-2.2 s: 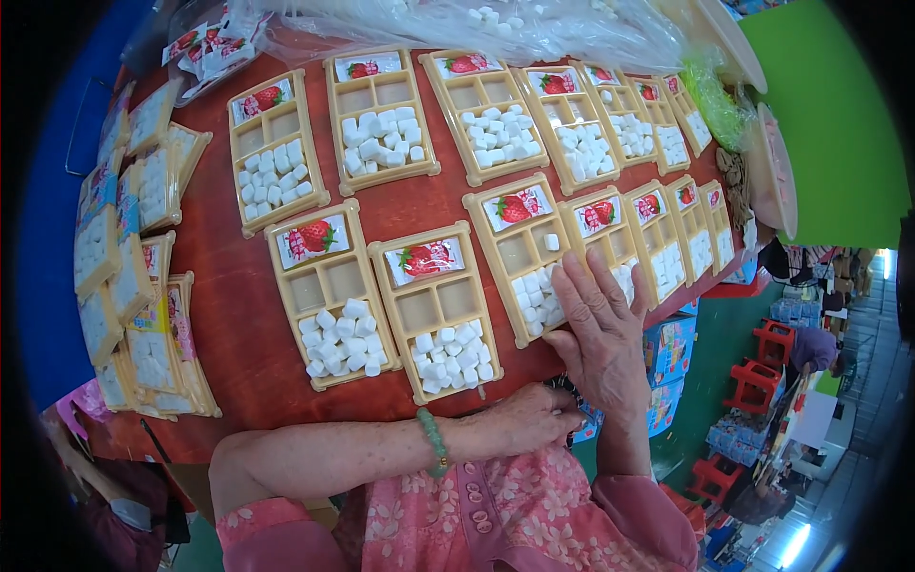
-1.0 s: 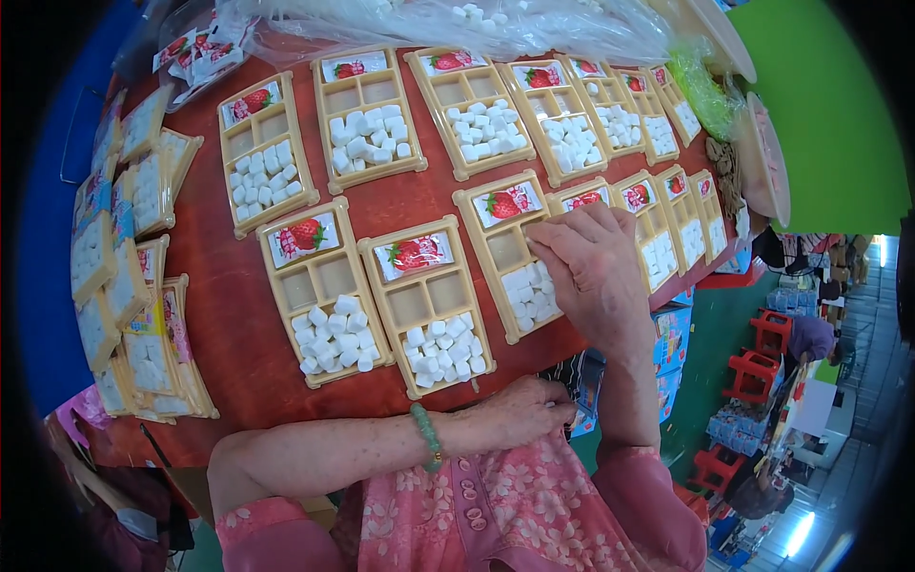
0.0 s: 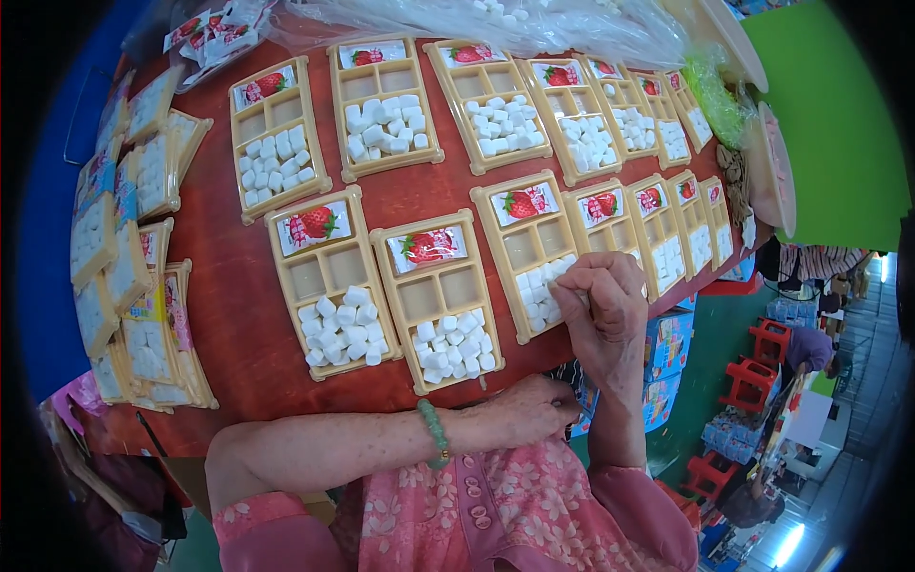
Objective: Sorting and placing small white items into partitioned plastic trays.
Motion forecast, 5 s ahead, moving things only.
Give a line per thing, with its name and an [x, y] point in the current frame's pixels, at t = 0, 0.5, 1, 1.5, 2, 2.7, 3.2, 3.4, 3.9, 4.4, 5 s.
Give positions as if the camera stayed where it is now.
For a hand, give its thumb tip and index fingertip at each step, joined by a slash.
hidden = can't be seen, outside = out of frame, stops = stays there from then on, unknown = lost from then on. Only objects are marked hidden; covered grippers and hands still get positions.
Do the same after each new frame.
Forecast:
handful of white marshmallows: hidden hidden hidden hidden hidden hidden hidden hidden [539, 408] [551, 413] [557, 420]
left hand: [574, 420]/[566, 425] [580, 415]/[570, 423] [591, 410]/[577, 418] [577, 410]/[571, 415] [578, 415]/[564, 425] [574, 418]/[564, 425] unknown
right hand: [557, 292]/[566, 286] [555, 297]/[562, 288] [504, 365]/[523, 267] [518, 370]/[536, 270] [530, 348]/[553, 272] [551, 347]/[567, 279] [577, 293]/[582, 279] [582, 291]/[584, 277] [569, 402]/[572, 374] [547, 342]/[550, 282] [512, 349]/[526, 261]

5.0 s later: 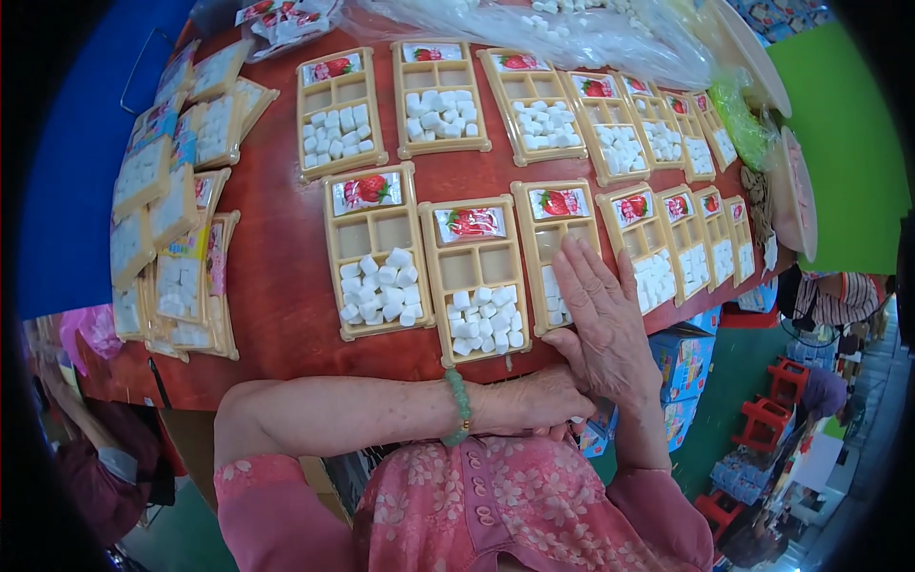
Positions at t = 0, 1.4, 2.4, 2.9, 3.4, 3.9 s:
handful of white marshmallows: [576, 419] [402, 413] hidden hidden hidden hidden
left hand: [598, 415]/[587, 426] [400, 372]/[427, 371] [455, 375]/[472, 352] [456, 375]/[468, 353] [450, 364]/[459, 337] [452, 359]/[457, 325]
right hand: [540, 338]/[560, 252] [472, 389]/[476, 303] [473, 388]/[469, 310] [474, 395]/[475, 315] [465, 390]/[469, 304] [455, 396]/[461, 303]

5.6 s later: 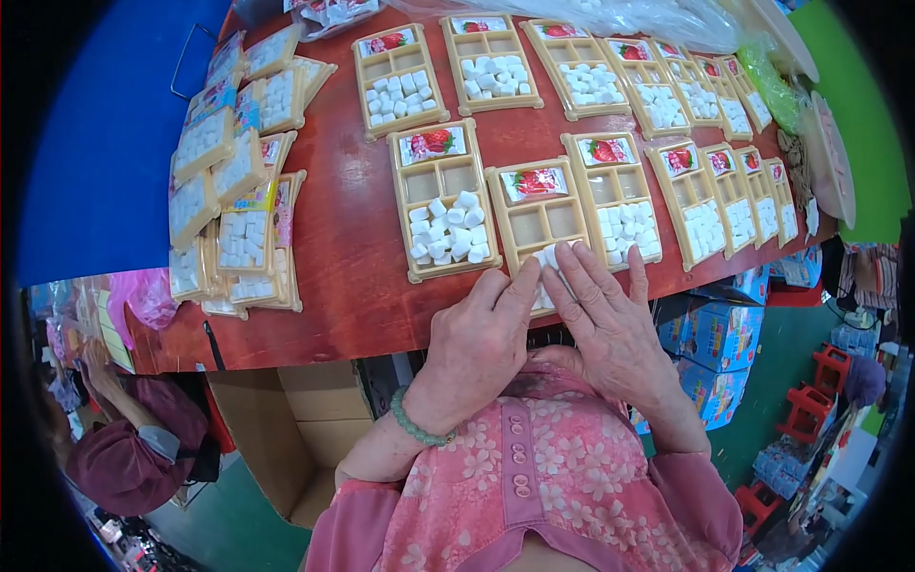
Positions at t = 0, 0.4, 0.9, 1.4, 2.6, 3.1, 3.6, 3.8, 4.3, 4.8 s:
handful of white marshmallows: hidden hidden hidden [461, 329] [402, 303] [403, 302] [399, 301] [394, 296] hidden hidden
small white marshmallow: hidden hidden hidden hidden [441, 208] [439, 206] [428, 187] [428, 187] [423, 199] hidden
left hand: [525, 300]/[532, 258] [522, 299]/[528, 259] [521, 298]/[520, 254] [490, 304]/[491, 268] [421, 266]/[419, 245] [418, 264]/[417, 247] [418, 263]/[415, 248] [414, 261]/[411, 242] [410, 202]/[406, 184] [426, 212]/[422, 195]
right hand: [538, 360]/[545, 266] [530, 358]/[544, 257] [528, 359]/[540, 254] [527, 361]/[545, 250] [459, 359]/[451, 235] [454, 364]/[439, 245] [459, 360]/[451, 245] [454, 347]/[453, 228] [456, 346]/[448, 243] [477, 340]/[464, 246]

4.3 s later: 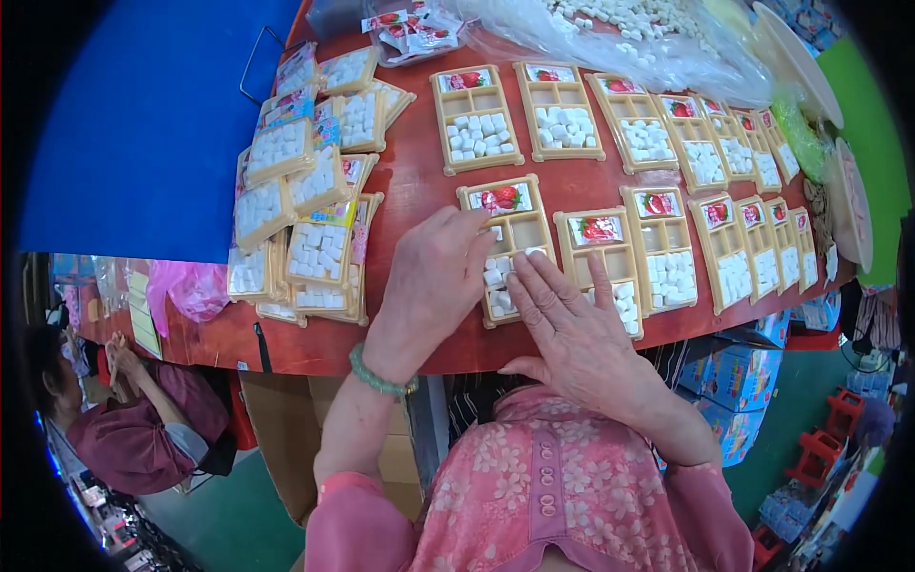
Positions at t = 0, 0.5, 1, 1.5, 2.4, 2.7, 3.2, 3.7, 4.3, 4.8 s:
beige partitioned tray with marshmallows and strawberry packet: [510, 249] [512, 246] [510, 235] [510, 229] stops
small white marshmallow: hidden hidden hidden hidden hidden [553, 249] [439, 238] hidden hidden hidden
small white marshmallow: hidden hidden hidden hidden hidden hidden hidden hidden [564, 252] [513, 263]
left hand: [485, 235]/[482, 217] [498, 245]/[495, 229] [493, 231]/[484, 230] [489, 220]/[484, 218] [476, 173]/[489, 186] [458, 156]/[495, 184] [403, 142]/[461, 154] [441, 144]/[477, 163] [445, 149]/[476, 165] [446, 153]/[474, 163]
right hand: [510, 370]/[514, 275] [531, 365]/[531, 279] [560, 325]/[560, 257] [538, 247]/[536, 230] [549, 285]/[547, 270] [558, 254]/[557, 246] [448, 215]/[440, 186] [511, 277]/[517, 261] [564, 260]/[563, 249] [522, 269]/[523, 259]

